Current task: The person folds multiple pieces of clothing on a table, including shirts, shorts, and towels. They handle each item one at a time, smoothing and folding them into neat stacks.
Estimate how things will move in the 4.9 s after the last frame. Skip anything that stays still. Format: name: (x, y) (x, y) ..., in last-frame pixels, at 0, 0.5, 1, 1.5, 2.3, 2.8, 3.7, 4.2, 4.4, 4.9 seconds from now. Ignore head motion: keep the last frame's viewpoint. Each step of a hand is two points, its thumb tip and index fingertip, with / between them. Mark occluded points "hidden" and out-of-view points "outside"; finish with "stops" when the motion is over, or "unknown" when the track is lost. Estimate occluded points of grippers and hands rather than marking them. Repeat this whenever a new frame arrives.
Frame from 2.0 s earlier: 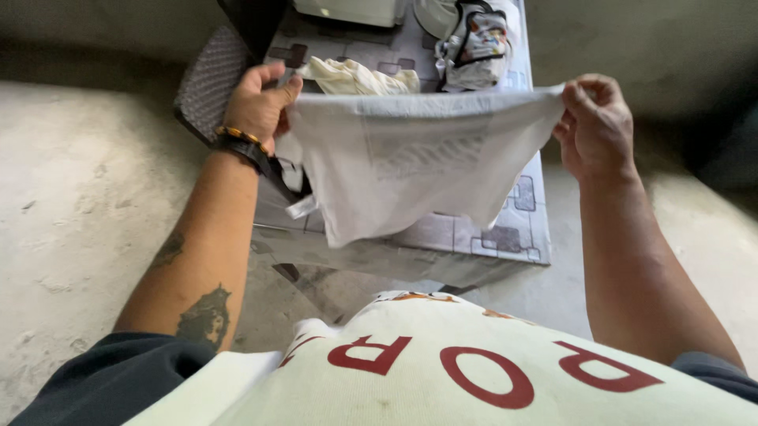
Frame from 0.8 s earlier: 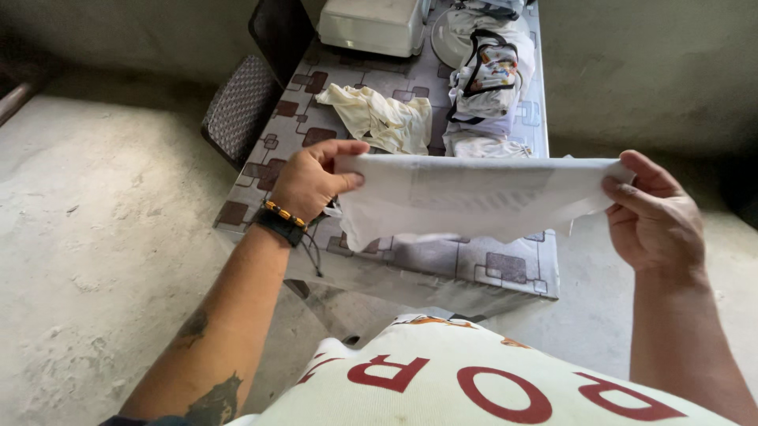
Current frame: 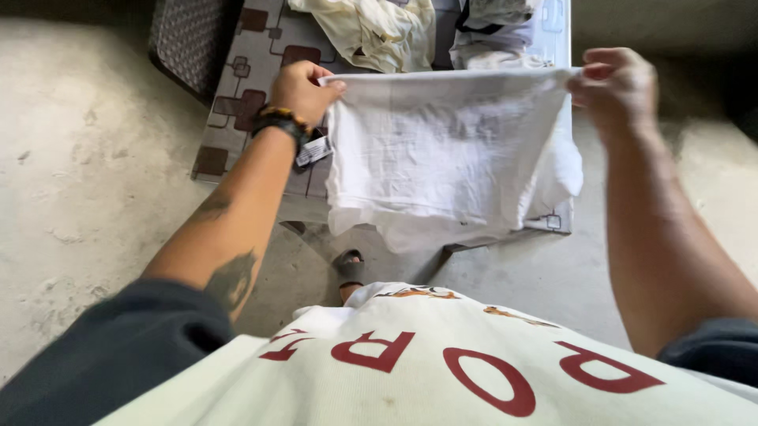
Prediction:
white T-shirt: (448, 154) (465, 136) (452, 142) (429, 151) (432, 152) (434, 142) (478, 122) (476, 125) (488, 128) (483, 147)
left hand: (342, 90)/(324, 82) (371, 181)/(356, 183) (366, 169)/(364, 168) (350, 139)/(361, 140) (346, 127)/(334, 133) (343, 183)/(318, 190) (427, 90)/(418, 72) (451, 171)/(441, 118) (431, 165)/(439, 132) (432, 123)/(416, 115)
right hand: (570, 83)/(587, 61) (414, 198)/(416, 169) (505, 172)/(516, 175) (510, 144)/(520, 148) (510, 101)/(520, 105) (444, 134)/(440, 120) (477, 136)/(464, 124) (482, 164)/(473, 154) (467, 191)/(443, 171) (530, 160)/(575, 145)

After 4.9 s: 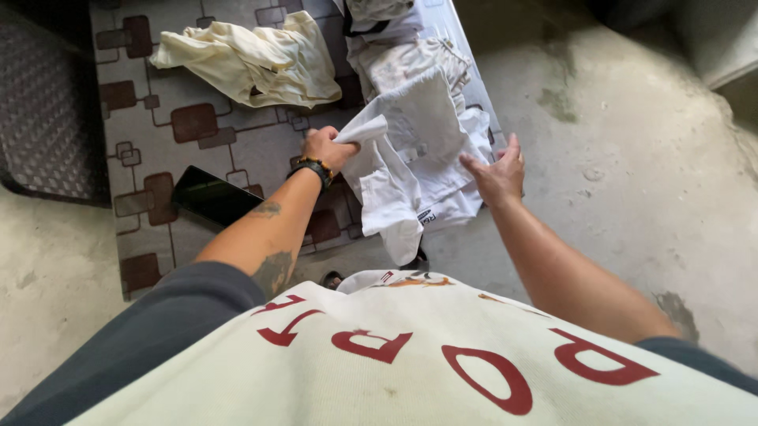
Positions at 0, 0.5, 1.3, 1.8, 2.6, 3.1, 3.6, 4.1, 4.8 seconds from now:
white T-shirt: (415, 160) (342, 206) (360, 188) (358, 190) (346, 179) (329, 172) (323, 181) (327, 185) (326, 189)
left hand: (358, 149)/(341, 143) (267, 188)/(247, 173) (336, 135)/(336, 126) (312, 157)/(316, 153) (308, 140)/(300, 132) (288, 140)/(276, 120) (304, 194)/(297, 185) (304, 153)/(297, 148) (280, 175)/(249, 166)
right hand: (462, 164)/(499, 139) (403, 190)/(425, 178) (416, 188)/(408, 164) (404, 196)/(399, 200) (390, 173)/(402, 159) (344, 213)/(338, 174) (356, 194)/(361, 183) (357, 158)/(370, 135) (322, 203)/(328, 182)

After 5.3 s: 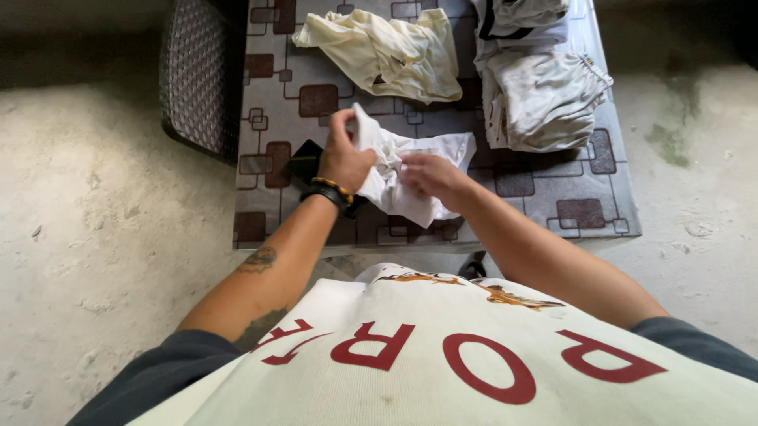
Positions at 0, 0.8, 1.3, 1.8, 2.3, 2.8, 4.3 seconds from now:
white T-shirt: (405, 169) (422, 170) (473, 158) (456, 200) (399, 234) (446, 50) (425, 12)
pale yellow T-shirt: (385, 53) (385, 53) (385, 53) (385, 53) (385, 53) (385, 53) (306, 87)
left hand: (372, 152)/(352, 116) (428, 162)/(403, 145) (437, 167)/(405, 154) (420, 217)/(413, 208) (378, 200)/(374, 206) (399, 34)/(374, 21) (303, 76)/(297, 80)
right hand: (402, 169)/(398, 156) (424, 155)/(441, 141) (496, 140)/(477, 140) (469, 181)/(476, 164) (413, 192)/(402, 190) (478, 14)/outside outside

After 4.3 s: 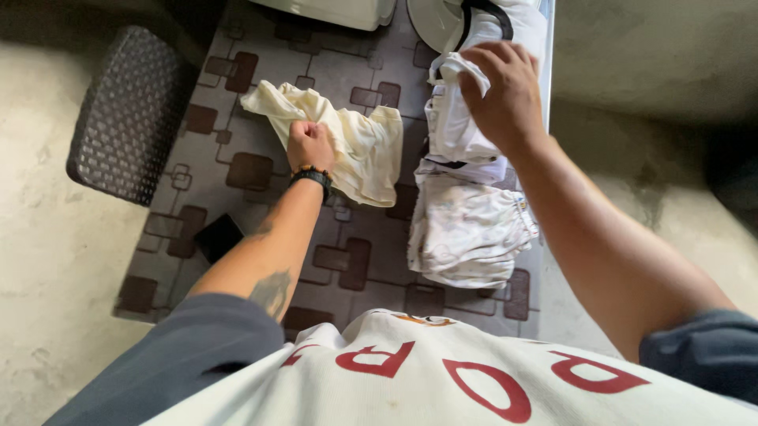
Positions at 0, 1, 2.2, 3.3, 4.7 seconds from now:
white T-shirt: (464, 109) (588, 82) stops
pale yellow T-shirt: (338, 140) (477, 202) (404, 128) (419, 105) (403, 196)
left hand: (325, 124)/(319, 126) (459, 165)/(452, 114) (189, 33)/(214, 42) (229, 39)/(238, 15) (322, 170)/(313, 171)
right hand: (452, 80)/(454, 57) (493, 105)/(482, 114) (579, 56)/(565, 48) (647, 20)/(633, 21) (476, 202)/(476, 205)

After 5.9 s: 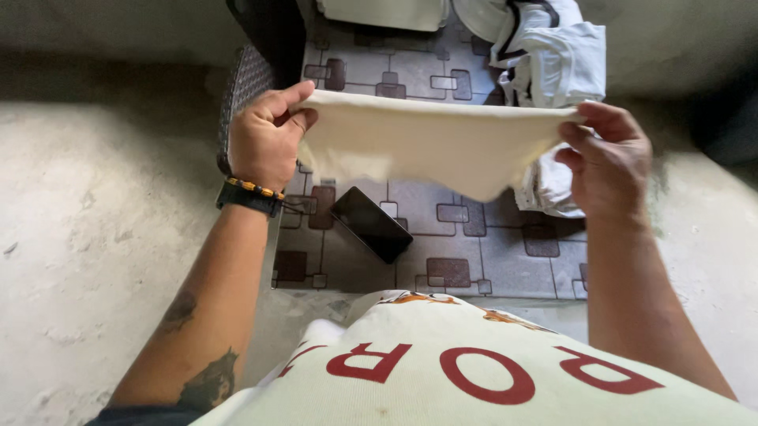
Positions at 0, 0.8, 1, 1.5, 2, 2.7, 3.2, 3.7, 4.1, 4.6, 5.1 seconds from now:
pale yellow T-shirt: (432, 142) (401, 140) (413, 142) (388, 155) (396, 147) (389, 156) (389, 153) (405, 156) (415, 149) (409, 147) (406, 149)
left hand: (313, 110)/(309, 85) (326, 164)/(310, 163) (340, 171)/(325, 164) (306, 158)/(293, 154) (326, 138)/(311, 131) (315, 121)/(306, 130) (298, 167)/(279, 165) (327, 133)/(334, 128) (383, 136)/(364, 113) (393, 156)/(375, 125) (365, 131)/(362, 115)
right hand: (565, 126)/(577, 110) (415, 168)/(409, 149) (383, 177)/(375, 154) (440, 173)/(451, 170) (465, 117)/(470, 117) (456, 118)/(467, 105) (384, 178)/(386, 152) (343, 176)/(342, 149) (386, 175)/(383, 176) (415, 151)/(411, 162) (382, 164)/(374, 141)

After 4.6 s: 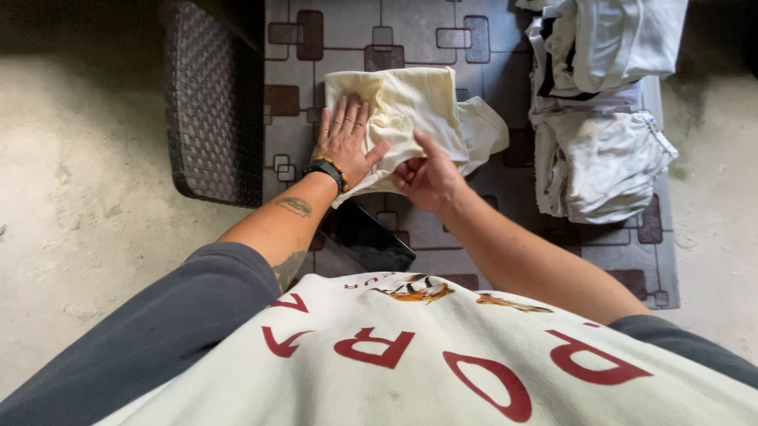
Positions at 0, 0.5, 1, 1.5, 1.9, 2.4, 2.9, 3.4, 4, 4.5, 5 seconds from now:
pale yellow T-shirt: (406, 128) (403, 132) (406, 129) (389, 127) (374, 130) (379, 135) (382, 133) (384, 137) (389, 142) (396, 136) (402, 178)
left hand: (387, 140)/(363, 98) (351, 106)/(347, 82) (401, 155)/(405, 122) (404, 90)/(409, 96) (404, 71)/(394, 65) (353, 78)/(342, 74) (371, 130)/(373, 116) (364, 118)/(340, 97) (358, 109)/(352, 91) (371, 121)/(374, 107) (358, 178)/(353, 174)
right hand: (414, 134)/(409, 147) (375, 158)/(364, 130) (477, 140)/(489, 120) (394, 148)/(400, 123) (384, 142)/(393, 136) (403, 146)/(425, 145) (383, 114)/(387, 113) (402, 141)/(422, 122) (417, 113)/(422, 107) (429, 110)/(421, 92) (442, 184)/(459, 169)

